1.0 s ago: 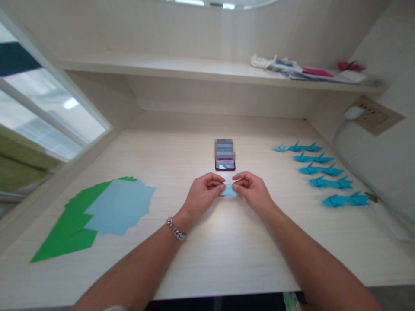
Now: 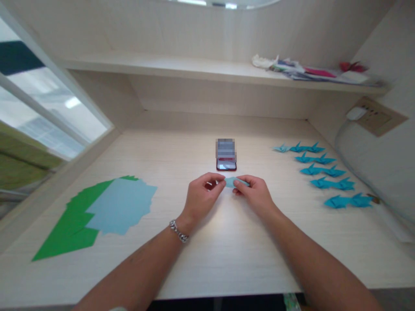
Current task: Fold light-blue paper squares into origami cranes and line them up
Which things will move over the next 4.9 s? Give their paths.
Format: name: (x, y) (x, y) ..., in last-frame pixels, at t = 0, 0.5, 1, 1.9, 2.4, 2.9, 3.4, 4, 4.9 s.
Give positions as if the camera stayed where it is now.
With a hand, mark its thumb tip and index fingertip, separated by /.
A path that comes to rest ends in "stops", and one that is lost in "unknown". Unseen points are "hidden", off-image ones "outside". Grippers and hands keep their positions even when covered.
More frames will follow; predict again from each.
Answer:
light-blue folded paper: (232, 182) (229, 186) (229, 190) (229, 192) (229, 191) (228, 192) (228, 193) (228, 192) (228, 179)
left hand: (224, 183)/(225, 179) (229, 188)/(229, 186) (229, 191)/(229, 189) (228, 190)/(227, 187) (229, 189)/(227, 184) (229, 188)/(225, 183) (227, 188)/(223, 183) (226, 187)/(223, 179) (230, 188)/(230, 185)
right hand: (233, 182)/(232, 182) (231, 188)/(230, 185) (230, 192)/(230, 188) (231, 189)/(229, 188) (233, 188)/(230, 186) (231, 188)/(229, 187) (231, 190)/(230, 191) (233, 187)/(232, 192) (235, 182)/(234, 179)

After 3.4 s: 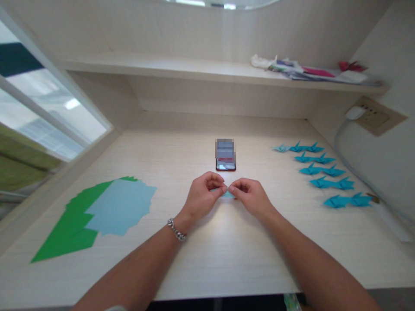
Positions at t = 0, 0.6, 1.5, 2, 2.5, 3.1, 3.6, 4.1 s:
light-blue folded paper: (228, 194) (228, 192) (227, 180) stops
right hand: (230, 190)/(230, 192) (233, 187)/(231, 192) (234, 182)/(234, 179) (235, 183)/(234, 180) (235, 183)/(234, 181) (235, 183)/(235, 181) (233, 184)/(234, 184) (232, 185)/(231, 182)

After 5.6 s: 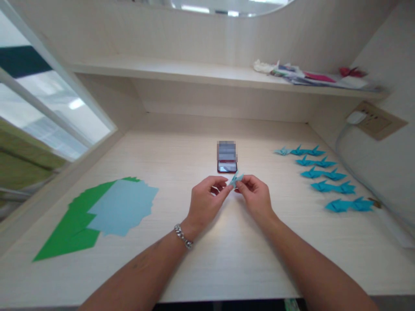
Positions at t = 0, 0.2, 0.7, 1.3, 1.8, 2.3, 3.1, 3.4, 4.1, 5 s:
light-blue folded paper: (235, 181) (235, 180) (234, 180) (232, 184) (230, 186) (231, 191) (231, 195) (232, 198) (232, 199) (229, 193)
left hand: (232, 188)/(229, 183) (233, 189)/(234, 185) (231, 188)/(234, 186) (230, 186)/(231, 184) (229, 186)/(227, 179) (233, 188)/(233, 188) (236, 192)/(231, 192) (236, 194)/(232, 193) (238, 193)/(235, 196) (232, 189)/(230, 189)
right hand: (236, 183)/(236, 182) (236, 184)/(236, 183) (235, 184)/(234, 183) (233, 186)/(232, 184) (232, 187)/(231, 185) (233, 186)/(232, 185) (233, 187)/(233, 189) (235, 184)/(235, 184) (233, 187)/(235, 188) (230, 190)/(232, 191)

